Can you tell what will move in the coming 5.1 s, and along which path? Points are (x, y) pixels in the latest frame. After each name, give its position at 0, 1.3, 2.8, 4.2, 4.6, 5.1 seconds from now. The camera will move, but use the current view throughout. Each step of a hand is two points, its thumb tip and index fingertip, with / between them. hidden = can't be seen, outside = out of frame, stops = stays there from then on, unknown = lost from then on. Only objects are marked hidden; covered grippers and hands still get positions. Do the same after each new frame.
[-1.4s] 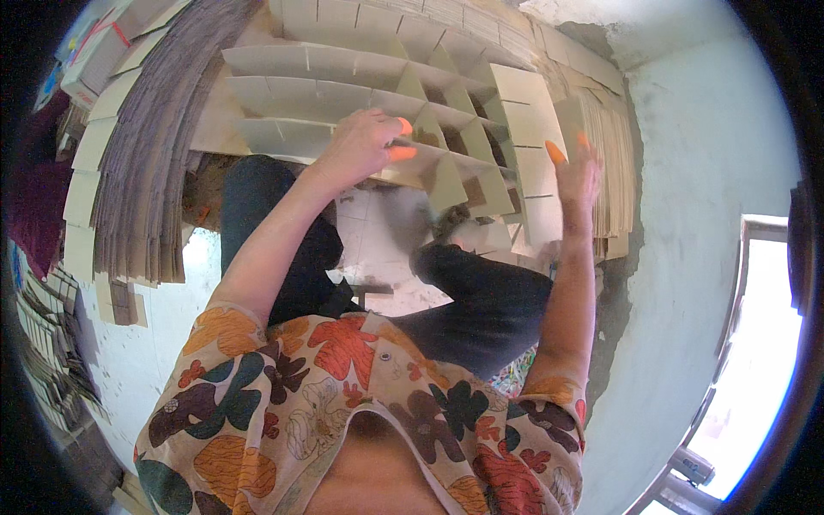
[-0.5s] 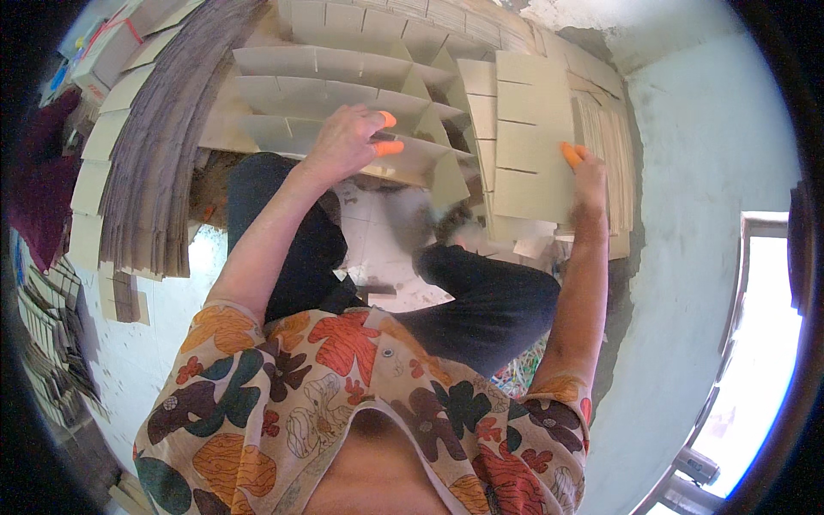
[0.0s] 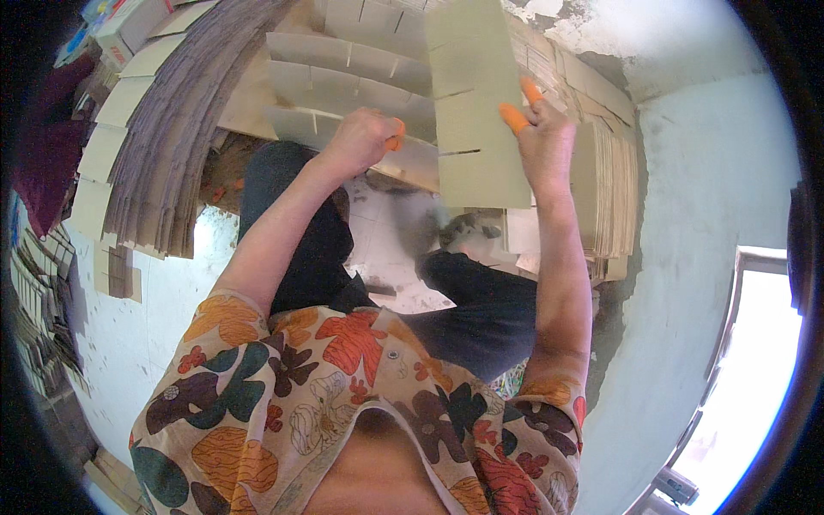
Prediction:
cardboard divider grid: (380, 93) (395, 103) (360, 93) (398, 80) (400, 101) (402, 104)
short slotted cardboard piece: (474, 103) (424, 126) stops
short slotted cardboard piece: (522, 142) (522, 142) (402, 77) (372, 95) (373, 108) (373, 108)
short slotted cardboard piece: hidden hidden (530, 153) (530, 153) (530, 153) (551, 166)
left hand: (396, 143)/(396, 134) (402, 144)/(403, 132) (350, 121)/(346, 120) (355, 121)/(352, 116) stops
right hand: (505, 113)/(520, 85) (489, 110)/(508, 94) (428, 55)/(441, 30) (384, 119)/(390, 111) (493, 120)/(516, 100) (568, 160)/(571, 164)

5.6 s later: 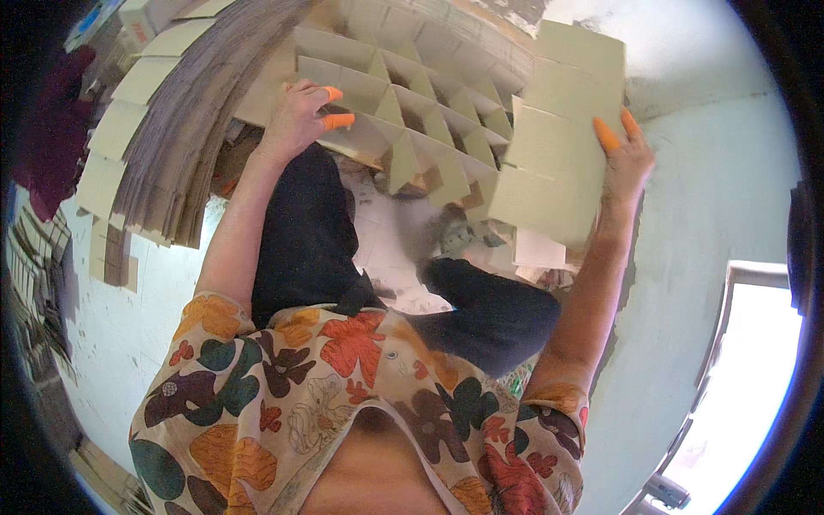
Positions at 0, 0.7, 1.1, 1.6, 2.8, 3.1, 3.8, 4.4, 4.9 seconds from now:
cardboard divider grid: (409, 113) (328, 77) (414, 79) (400, 100) (444, 118) (443, 27) (174, 44) outside hidden
short slotted cardboard piece: (561, 135) (353, 61) (341, 73) (321, 63) hidden hidden hidden hidden hidden
short slotted cardboard piece: (534, 247) (534, 247) (534, 247) (534, 247) (561, 175) (622, 200) (593, 208) (517, 140) (572, 141)
left hand: (345, 120)/(338, 97) (332, 110)/(329, 108) (332, 109)/(330, 106) (336, 110)/(336, 104) (393, 100)/(397, 87) (333, 37)/(345, 23) (180, 53)/(172, 51) (484, 105)/(478, 101) (516, 95)/(509, 92)
right hand: (607, 123)/(617, 107) (383, 28)/(399, 11) (358, 49)/(365, 33) (349, 108)/(359, 104) (576, 179)/(579, 184) (650, 206)/(638, 215) (626, 203)/(621, 206) (523, 154)/(536, 139) (575, 191)/(573, 204)

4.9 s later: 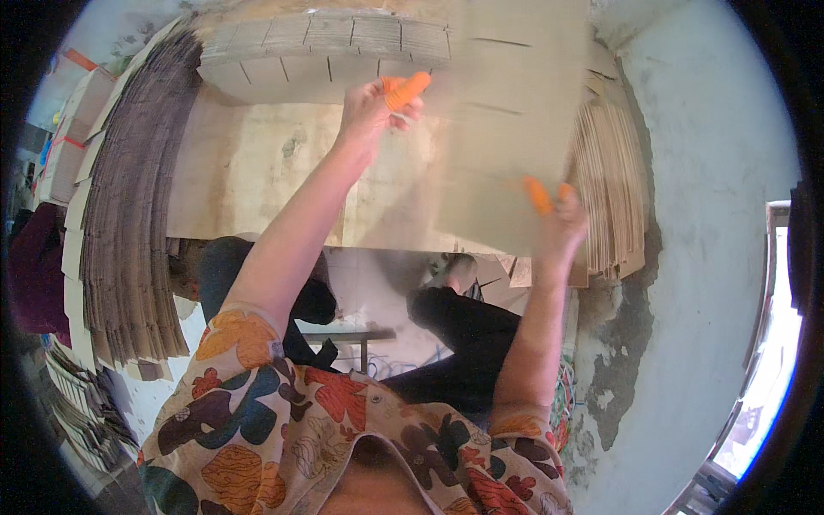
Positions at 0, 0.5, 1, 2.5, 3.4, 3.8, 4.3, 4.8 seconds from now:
short slotted cardboard piece: (509, 122) (615, 136) (564, 113) (517, 105) (511, 92) (513, 90) (502, 92) (510, 101)
long slotted cardboard strip: (322, 80) (322, 80) (357, 88) (344, 158) (371, 218) stops
long slotted cardboard strip: hidden hidden hidden (353, 77) (353, 77) (345, 78) (338, 99) (361, 130)
left hand: (414, 90)/(409, 89) (445, 88)/(445, 58) (440, 88)/(444, 83) (458, 156)/(460, 151) (449, 107)/(446, 71) (429, 77)/(436, 68) (434, 89)/(436, 85) (463, 129)/(455, 104)
right hand: (540, 186)/(544, 202) (615, 196)/(620, 193) (556, 172)/(585, 159) (504, 171)/(540, 133) (500, 186)/(531, 141) (501, 180)/(539, 138) (499, 190)/(527, 140) (495, 203)/(513, 155)

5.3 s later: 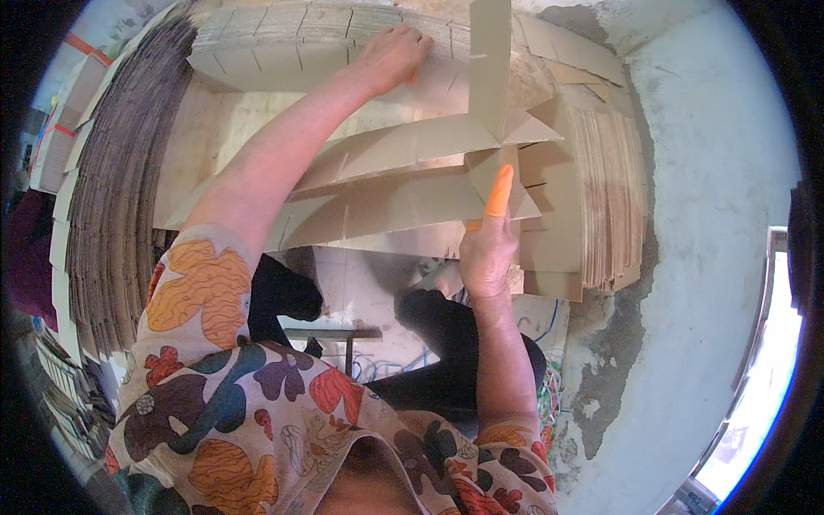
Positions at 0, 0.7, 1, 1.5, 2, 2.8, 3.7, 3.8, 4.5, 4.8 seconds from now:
short slotted cardboard piece: (492, 109) (488, 111) (495, 117) (483, 140) (478, 176) (468, 195) (468, 195) (468, 195) hidden hidden
long slotted cardboard strip: (367, 209) (367, 209) (367, 209) (367, 209) (367, 209) (346, 205) (338, 206) (342, 203) (308, 194) (315, 189)
long slotted cardboard strip: (328, 70) (326, 69) (320, 76) (304, 108) (314, 143) (213, 202) stops
bunch of slotted cardboard pieces: hidden hidden hidden hidden (551, 197) (551, 197) (607, 183) (581, 193) (464, 373) (464, 373)
short slotted cardboard piece: hidden hidden hidden hidden hidden hidden hidden hidden (503, 168) (449, 180)
left hand: (412, 64)/(420, 49) (428, 61)/(426, 55) (437, 63)/(436, 58) (433, 81)/(426, 72) (407, 119)/(410, 101) (314, 224)/(303, 198) (337, 225)/(328, 195) (344, 226)/(337, 196) (381, 227)/(374, 194) (399, 224)/(394, 204)
right hand: (482, 226)/(502, 171) (486, 232)/(505, 173) (490, 238)/(508, 180) (479, 261)/(493, 213) (498, 242)/(495, 209) (551, 226)/(579, 214) (630, 213)/(641, 208) (632, 213)/(639, 206) (577, 225)/(600, 201) (524, 222)/(544, 189)

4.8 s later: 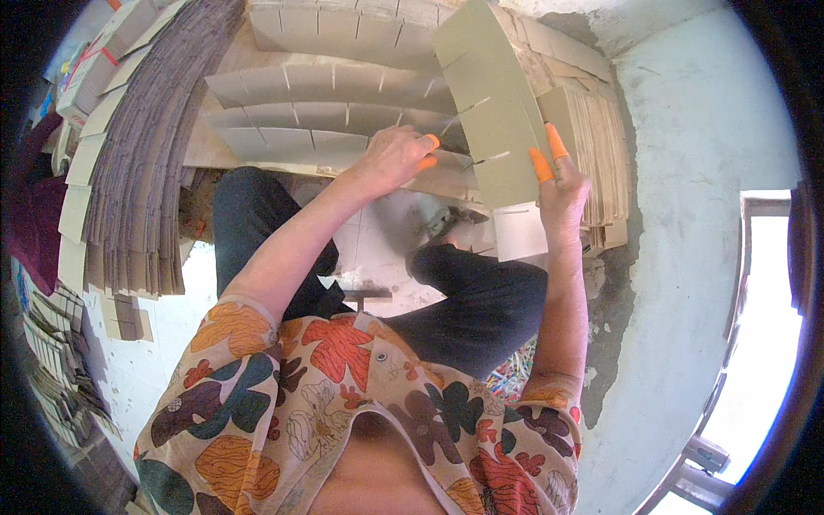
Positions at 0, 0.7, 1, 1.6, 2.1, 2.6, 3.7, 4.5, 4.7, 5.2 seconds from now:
long slotted cardboard strip: (341, 149) (341, 148) (345, 147) (343, 145) (345, 147) (341, 145) (341, 156) (325, 154) stops
short slotted cardboard piece: (492, 106) (490, 107) (489, 107) (479, 106) (455, 121) (454, 125) (448, 138) hidden hidden hidden
short slotted cardboard piece: hidden hidden hidden hidden hidden hidden (560, 153) (386, 96) (390, 93) (375, 99)
left hand: (433, 163)/(429, 146) (432, 158)/(427, 150) (433, 159)/(429, 149) (430, 156)/(427, 150) (430, 154)/(430, 149) (426, 153)/(426, 150) (375, 150)/(363, 123) (370, 150)/(367, 146) stops
right hand: (536, 155)/(550, 130) (525, 160)/(545, 127) (520, 163)/(542, 121) (518, 141)/(526, 96) (482, 171)/(489, 122) (496, 171)/(490, 138) (594, 150)/(591, 152) (450, 82)/(458, 48) (455, 85)/(463, 51) (429, 97)/(436, 90)

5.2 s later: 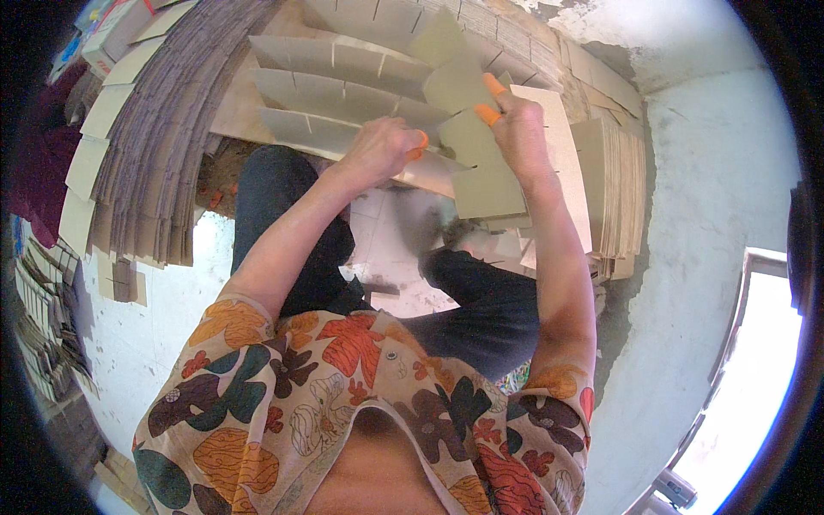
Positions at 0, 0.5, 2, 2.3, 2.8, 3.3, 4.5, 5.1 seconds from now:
short slotted cardboard piece: (466, 113) (463, 124) (451, 212) (451, 212) hidden hidden hidden hidden
short slotted cardboard piece: hidden hidden (498, 99) (522, 81) (454, 92) (424, 95) hidden hidden
short slotted cardboard piece: hidden hidden hidden hidden hidden hidden (433, 69) (373, 79)
left hand: (418, 152)/(416, 147) (417, 149)/(418, 144) (389, 146)/(385, 132) (383, 147)/(380, 129) (381, 143)/(375, 137) (387, 140)/(381, 136) (334, 132)/(331, 118) (336, 126)/(332, 121)
right hand: (484, 110)/(491, 104) (498, 162)/(501, 149) (539, 100)/(544, 112) (558, 97)/(567, 86) (481, 88)/(489, 67) (438, 96)/(439, 70) (480, 85)/(494, 50) (403, 78)/(404, 52)

